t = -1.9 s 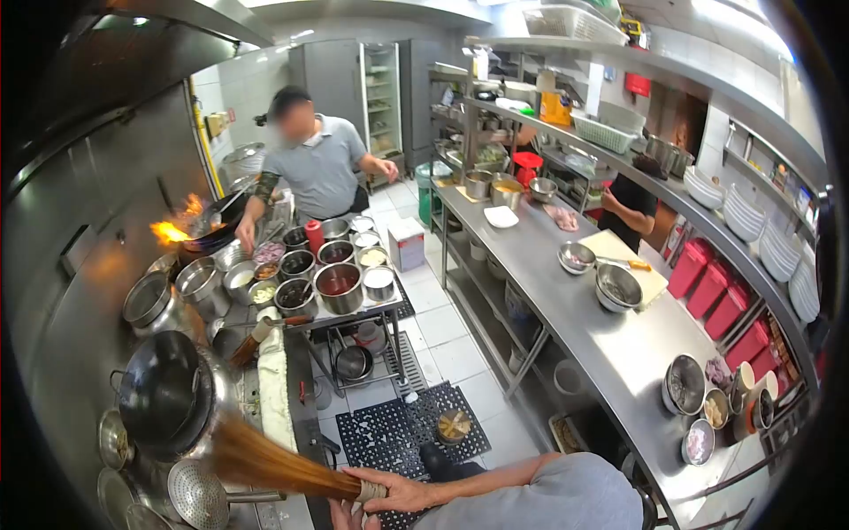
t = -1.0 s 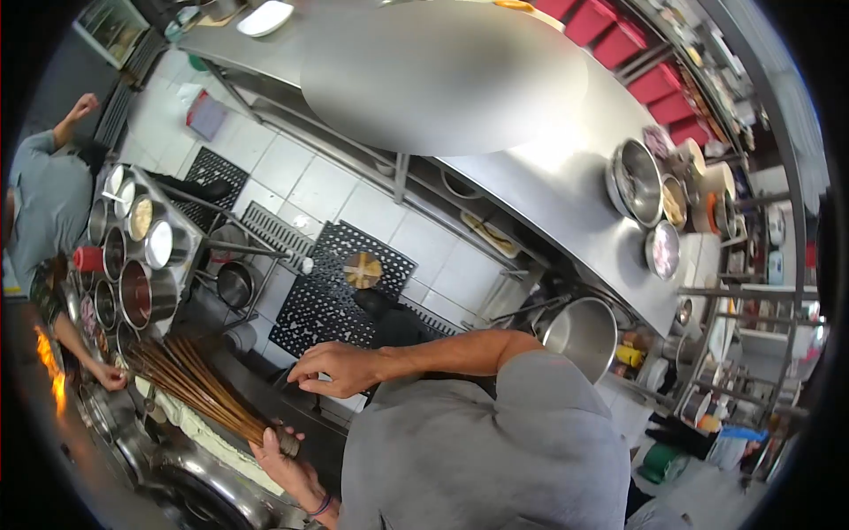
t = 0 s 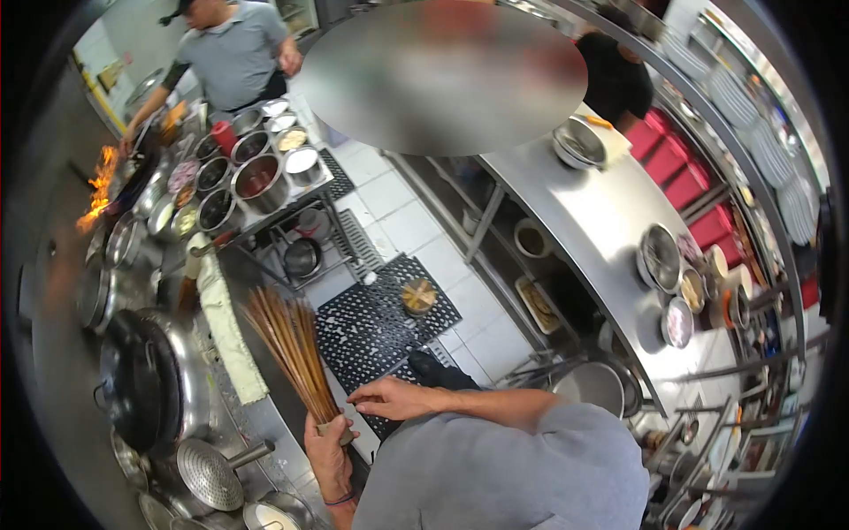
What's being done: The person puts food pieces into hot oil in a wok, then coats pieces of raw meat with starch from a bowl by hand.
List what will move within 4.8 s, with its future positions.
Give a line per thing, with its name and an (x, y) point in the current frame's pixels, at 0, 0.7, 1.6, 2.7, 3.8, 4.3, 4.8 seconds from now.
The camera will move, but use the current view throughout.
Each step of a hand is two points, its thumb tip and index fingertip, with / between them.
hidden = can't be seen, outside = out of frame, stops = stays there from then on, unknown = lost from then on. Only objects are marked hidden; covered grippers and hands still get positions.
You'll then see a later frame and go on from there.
bamboo wok brush: (297, 360) (342, 326) (325, 461) (379, 238) outside outside outside
left hand: (342, 415)/(332, 404) (380, 403)/(333, 387) (391, 470)/(357, 475) (365, 299)/(342, 290) outside unknown
right hand: (361, 408)/(349, 396) (351, 343)/(348, 347) (357, 469)/(343, 465) (495, 205)/(501, 189) (439, 120)/(447, 106) unknown

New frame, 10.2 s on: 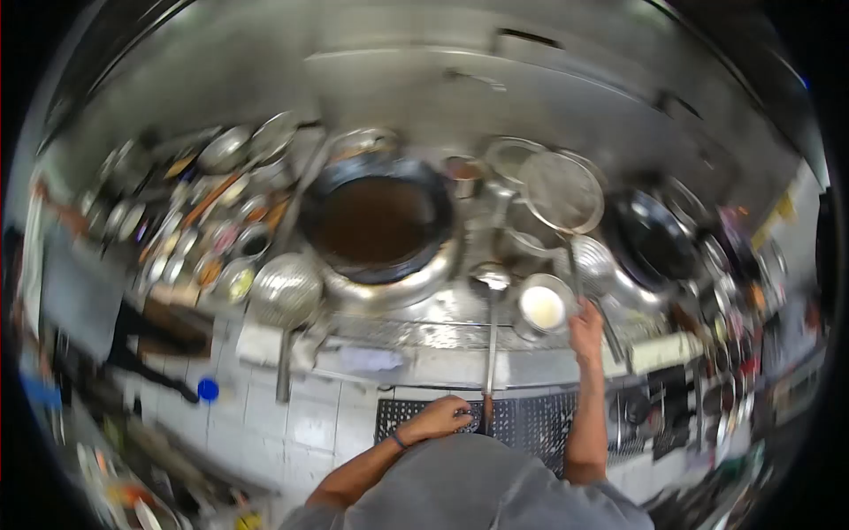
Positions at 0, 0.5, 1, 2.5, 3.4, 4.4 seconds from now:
wire mesh strainer: (561, 192) (527, 217) hidden (554, 275) (556, 221) (532, 210)
left hand: (470, 419)/(466, 408) (407, 434)/(402, 425) (439, 494)/(427, 493) unknown
right hand: (573, 322)/(575, 300) (566, 301)/(582, 277) (466, 420)/(455, 414) (406, 479)/(397, 472) (567, 309)/(553, 297) (483, 290)/(484, 288)

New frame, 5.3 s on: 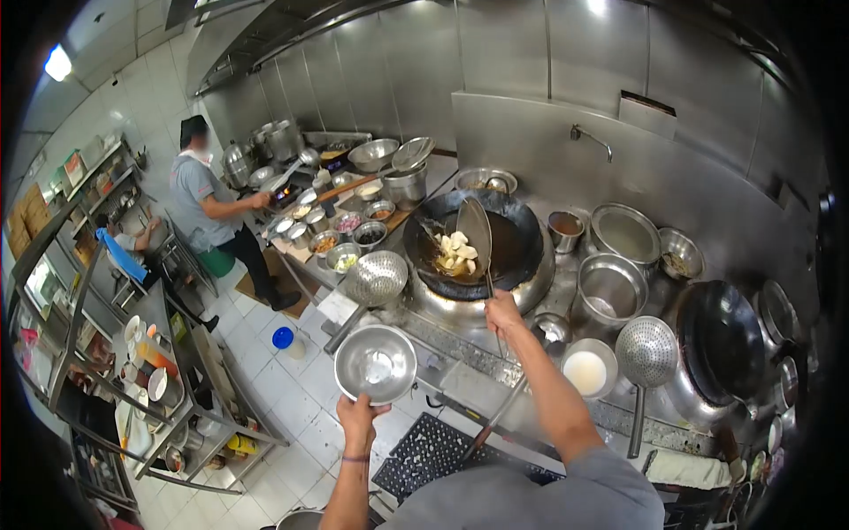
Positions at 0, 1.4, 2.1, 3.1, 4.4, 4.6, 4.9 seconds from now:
perforated steel skimmer: (378, 278) (378, 278) (378, 278) (378, 278) (352, 229) (370, 199) (367, 240)
wire mesh strainer: (474, 236) hidden hidden (617, 280) stops
small steel bowl: (375, 364) (308, 460) hidden hidden hidden hidden hidden
left hand: (366, 393)/(365, 383) (306, 489)/(312, 490) unknown
right hand: (488, 304)/(485, 304) (554, 366)/(554, 352) (299, 442)/(292, 448) (412, 412)/(409, 405) (482, 393)/(485, 386) (478, 406)/(493, 395) (487, 434)/(514, 416)

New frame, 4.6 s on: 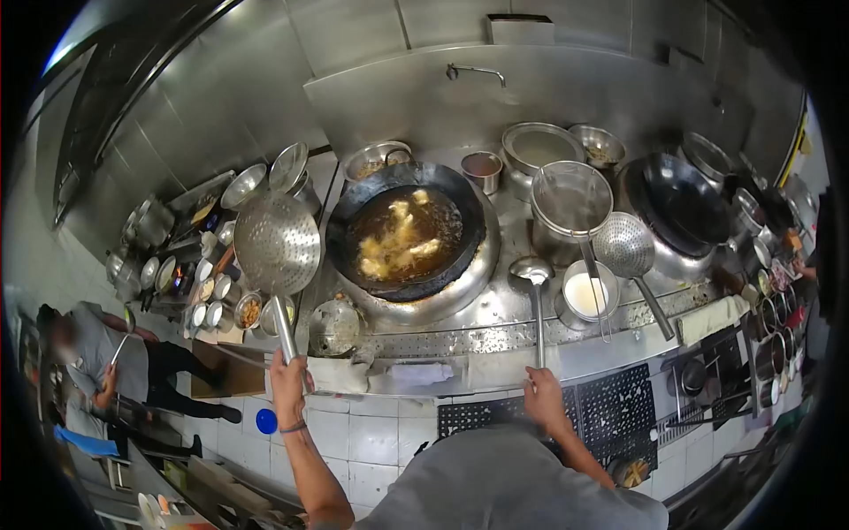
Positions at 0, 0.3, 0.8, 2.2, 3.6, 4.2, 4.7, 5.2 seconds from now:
perforated steel skimmer: (277, 242) (296, 288) (328, 322) stops
raw pink meat pieces: hidden hidden hidden hidden (489, 310) (479, 303) (467, 296) (472, 294)
left hand: (302, 362)/(298, 359) (313, 379)/(316, 372) (308, 429)/(329, 416) outside (466, 325)/(464, 325) (470, 284)/(489, 287) (459, 274)/(470, 278) (462, 270)/(475, 276)
right hand: (525, 387)/(530, 368) (545, 402)/(556, 371) (566, 385)/(567, 361) (455, 462)/(442, 455) (484, 333)/(477, 318) (484, 305)/(476, 289) (496, 310)/(490, 305) (497, 295)/(498, 290)

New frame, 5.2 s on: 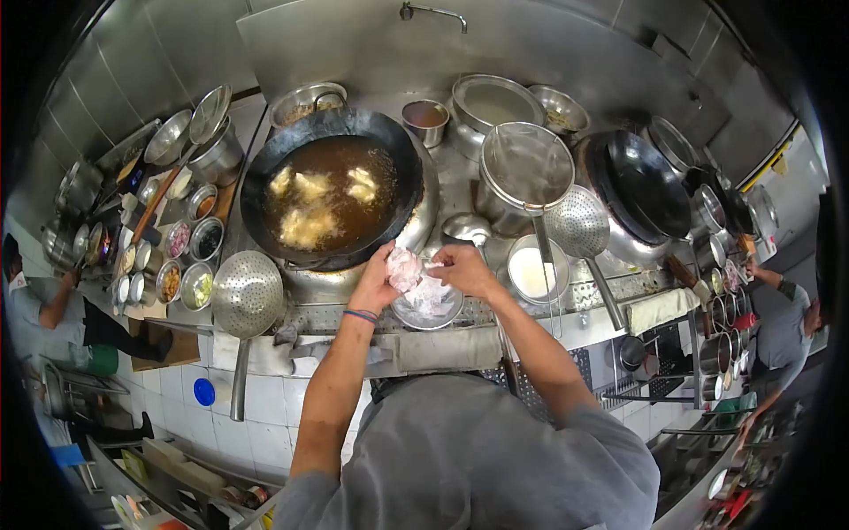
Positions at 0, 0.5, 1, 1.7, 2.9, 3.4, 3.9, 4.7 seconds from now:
raw pink meat pieces: (405, 270) (418, 278) (416, 261) (428, 264) (431, 268) (421, 274) (422, 269) (403, 292)
left hand: (393, 241)/(409, 249) (420, 260)/(428, 260) (418, 239)/(424, 240) (433, 244)/(439, 244) (415, 252)/(439, 251) (405, 257)/(425, 254) (416, 262)/(426, 257) (388, 271)/(403, 269)
right hand: (434, 273)/(435, 267) (439, 265)/(432, 261) (428, 293)/(425, 291) (417, 293)/(418, 286) (422, 280)/(443, 253) (424, 269)/(426, 265) (414, 272)/(425, 259) (409, 267)/(412, 258)

